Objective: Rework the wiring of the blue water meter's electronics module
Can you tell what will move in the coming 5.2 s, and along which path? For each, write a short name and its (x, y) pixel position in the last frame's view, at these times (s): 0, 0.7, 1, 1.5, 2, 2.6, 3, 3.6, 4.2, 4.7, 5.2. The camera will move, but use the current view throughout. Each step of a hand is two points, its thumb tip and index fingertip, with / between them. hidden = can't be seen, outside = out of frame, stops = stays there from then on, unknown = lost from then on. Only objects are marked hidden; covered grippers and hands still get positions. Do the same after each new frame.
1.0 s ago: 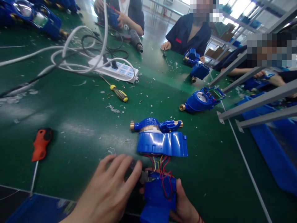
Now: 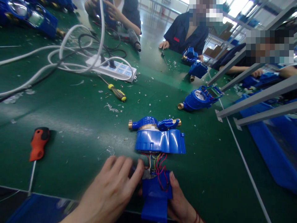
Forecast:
blue electronics module with wires: (157, 191) (158, 191) (158, 191) (157, 192) (157, 194) (157, 189) (153, 185) stops
small wire cutters: (144, 174) (145, 175) (143, 174) (144, 176) (144, 175) (134, 153) (119, 164) (134, 161) (145, 169) stops
left hand: (124, 175)/(143, 163) (124, 175)/(144, 170) (123, 180)/(144, 167) (122, 180)/(142, 165) (116, 181)/(139, 168) (122, 172)/(132, 156) (106, 177)/(118, 159) (117, 173)/(134, 155) (126, 173)/(144, 163) (124, 173)/(143, 166) (122, 174)/(142, 164)
right hand: (170, 169)/(145, 182) (171, 169)/(145, 178) (172, 169)/(146, 175) (172, 172)/(148, 177) (173, 179)/(149, 172) (167, 203)/(159, 166) (163, 212)/(159, 163) (161, 214)/(158, 164) stops

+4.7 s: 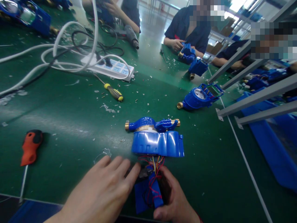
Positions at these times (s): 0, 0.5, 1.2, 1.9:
blue electronics module with wires: (151, 189) (151, 190) (151, 189) (156, 193)
small wire cutters: (142, 173) (141, 173) (142, 173) (128, 162)
left hand: (118, 178)/(139, 169) (117, 179)/(139, 167) (117, 181)/(139, 167) (117, 170)/(125, 159)
right hand: (158, 222)/(155, 166) outside/(155, 165) outside/(155, 166) (174, 214)/(155, 168)

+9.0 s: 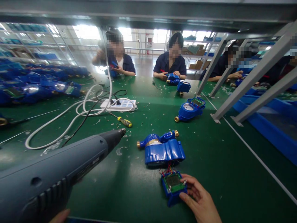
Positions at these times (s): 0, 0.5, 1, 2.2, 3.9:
blue electronics module with wires: (174, 186) (176, 187) (177, 186) (178, 188) (180, 187)
right hand: (181, 192)/(180, 183) (187, 190)/(185, 181) (187, 189)/(182, 181) (180, 190)/(173, 181) (193, 180)/(176, 185)

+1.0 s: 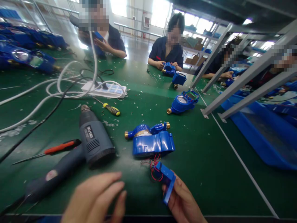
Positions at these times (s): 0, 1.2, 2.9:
right hand: (174, 180)/(170, 172) (168, 182)/(161, 172) (181, 172)/(164, 176)

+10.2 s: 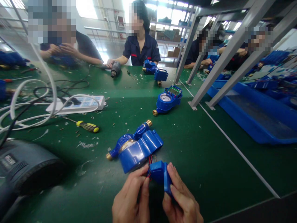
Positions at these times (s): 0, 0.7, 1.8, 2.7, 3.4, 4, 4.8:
blue electronics module with wires: (160, 174) (163, 173) (161, 175) (154, 179) (155, 180) (156, 182) (159, 182)
left hand: (145, 182)/(151, 180) (137, 171)/(140, 175) (144, 177)/(142, 172) (144, 196)/(148, 190) (152, 187)/(153, 199) (140, 194)/(143, 186) (153, 195)/(154, 191)
right hand: (168, 193)/(165, 184) (175, 190)/(177, 184) (177, 193)/(175, 187) (155, 185)/(151, 184) (159, 192)/(155, 196) (161, 188)/(159, 190) (161, 191)/(159, 189)

